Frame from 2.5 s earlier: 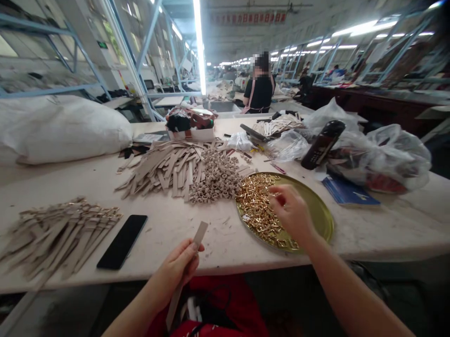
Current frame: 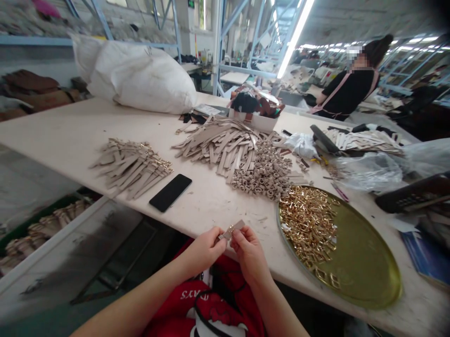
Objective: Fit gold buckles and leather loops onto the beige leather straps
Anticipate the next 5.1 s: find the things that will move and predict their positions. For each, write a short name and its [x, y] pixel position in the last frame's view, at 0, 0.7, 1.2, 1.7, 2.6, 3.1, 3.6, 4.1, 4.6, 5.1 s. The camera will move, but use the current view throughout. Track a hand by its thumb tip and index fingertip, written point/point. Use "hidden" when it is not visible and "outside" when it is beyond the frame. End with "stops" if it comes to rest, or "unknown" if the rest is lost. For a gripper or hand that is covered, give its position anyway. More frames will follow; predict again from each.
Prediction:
beige leather strap: [229, 233] [225, 245] [224, 246] [226, 235] [227, 208] [225, 228] [223, 227] [227, 229] [222, 241] [224, 246]
gold buckle: [228, 234] [222, 245] [223, 245] [224, 234] [227, 230] [228, 228] [231, 230] [234, 224] [236, 234] [243, 236]
small beige leather loop: hidden hidden hidden hidden [241, 203] [233, 223] [234, 237] [236, 232] [236, 235] [237, 239]
left hand: [225, 241]/[225, 247] [229, 250]/[221, 256] [228, 247]/[220, 252] [227, 239]/[221, 246] [231, 206]/[227, 211] [228, 229]/[229, 225] [229, 230]/[224, 226] [230, 234]/[229, 231] [230, 248]/[229, 244] [227, 254]/[226, 249]
right hand: [234, 232]/[234, 233] [231, 246]/[228, 247] [229, 248]/[230, 241] [230, 236]/[231, 238] [246, 200]/[245, 204] [234, 225]/[233, 226] [234, 228]/[228, 231] [236, 223]/[241, 222] [234, 237]/[235, 226] [232, 240]/[237, 242]

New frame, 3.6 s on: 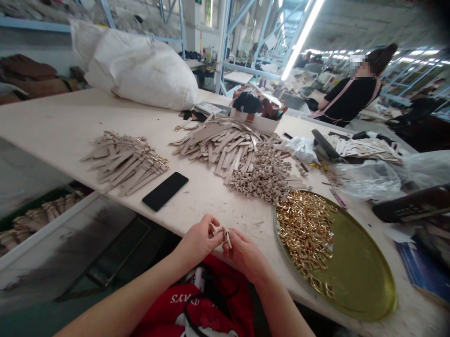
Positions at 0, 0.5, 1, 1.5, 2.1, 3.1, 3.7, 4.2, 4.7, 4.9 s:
beige leather strap: [218, 230] [221, 232] [216, 245] [218, 251] [215, 249] [215, 252] [212, 213] [209, 210] stops
gold buckle: [226, 234] [230, 228] [232, 238] [238, 241] [232, 244] [229, 252] [229, 214] hidden hidden hidden
small beige leather loop: [229, 242] [231, 236] [231, 240] [232, 244] [227, 247] hidden [224, 214] stops
left hand: [224, 233]/[219, 229] [225, 238]/[224, 235] [223, 254]/[223, 249] [220, 260]/[219, 254] [219, 256]/[219, 258] [220, 258]/[223, 256] [219, 197]/[219, 193] [207, 162]/[206, 164] unknown
right hand: [229, 232]/[223, 234] [232, 226]/[237, 226] [229, 241]/[230, 230] [226, 245]/[231, 247] [219, 252]/[224, 249] [221, 252]/[220, 253] [230, 213]/[228, 213] [234, 209]/[231, 210] stops

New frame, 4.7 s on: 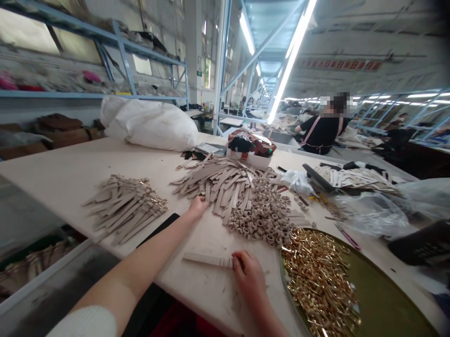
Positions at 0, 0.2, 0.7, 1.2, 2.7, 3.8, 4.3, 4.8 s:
beige leather strap: [207, 190] [209, 190] [229, 238] outside [201, 325] [212, 307] [222, 299] outside
right hand: [236, 258]/[233, 259] [237, 256]/[233, 256] [235, 269]/[234, 257] [244, 278]/[240, 266] [236, 293]/[235, 288] [267, 298]/[271, 274] [304, 285]/[300, 277] [299, 286]/[300, 292]

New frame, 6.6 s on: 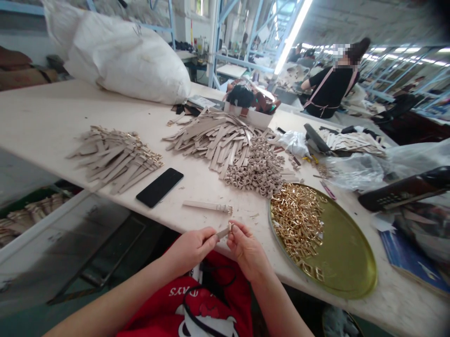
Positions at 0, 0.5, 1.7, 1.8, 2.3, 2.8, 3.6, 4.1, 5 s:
beige leather strap: [212, 241] [217, 247] [218, 226] [215, 222] [215, 224] [216, 232] [214, 228] [216, 232] [218, 255]
gold buckle: [230, 227] [220, 242] hidden hidden hidden hidden [221, 233] [236, 226] [237, 245]
small beige leather loop: hidden hidden hidden [248, 188] [245, 200] [230, 225] [223, 240] [229, 227] hidden
left hand: [219, 240]/[215, 250] [222, 249]/[218, 255] [224, 224]/[222, 228] [222, 219]/[220, 225] [221, 220]/[219, 226] [222, 233]/[219, 240] [221, 230]/[217, 227] [220, 238]/[216, 239] [225, 261]/[222, 265]
right hand: [232, 229]/[231, 224] [230, 241]/[225, 246] [244, 197]/[241, 200] [248, 188]/[247, 188] [247, 199]/[245, 199] [230, 227]/[233, 228] [226, 230]/[221, 231] [225, 231]/[228, 232] [228, 247]/[233, 246]

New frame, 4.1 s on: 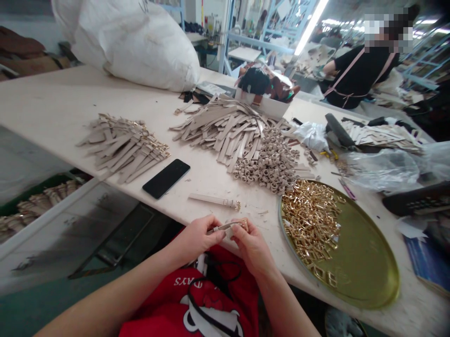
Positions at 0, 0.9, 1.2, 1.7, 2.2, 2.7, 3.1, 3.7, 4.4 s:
beige leather strap: [221, 227] [224, 251] [222, 244] [219, 217] [208, 202] [213, 202] stops
small beige leather loop: hidden [228, 250] [226, 236] [223, 216] [224, 209] [225, 204] stops
gold buckle: [243, 223] [244, 239] [239, 235] [237, 216] [237, 212] [237, 209] stops
small beige leather loop: [236, 223] hidden hidden hidden hidden hidden [232, 205] stops
beige leather strap: hidden hidden hidden hidden [222, 147] [190, 166] [201, 276] [202, 262] [197, 249]
left hand: [226, 235]/[222, 235] [232, 261]/[227, 263] [229, 251]/[226, 254] [225, 219]/[228, 215] [222, 159]/[219, 158] [202, 144]/[192, 149] [216, 249]/[219, 223] [219, 240]/[221, 228] [222, 221]/[220, 225]
right hand: [232, 228]/[235, 230] [235, 245]/[240, 245] [231, 240]/[235, 240] [229, 213]/[229, 216] [227, 190]/[224, 190] [239, 188]/[235, 185] [254, 187]/[253, 187] [260, 189]/[260, 192] [259, 191]/[258, 185]

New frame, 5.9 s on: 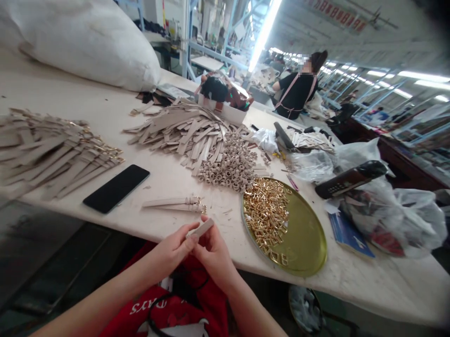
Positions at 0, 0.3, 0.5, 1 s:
beige leather strap: [190, 239] [185, 232] [186, 234] [178, 240]
gold buckle: hidden hidden [250, 201] [230, 212]
left hand: [197, 236]/[201, 229] [196, 227]/[195, 236] [197, 231]/[195, 240] [194, 235]/[193, 241]
right hand: [196, 242]/[203, 218] [250, 204]/[250, 204] [252, 203]/[252, 205] [233, 213]/[231, 218]

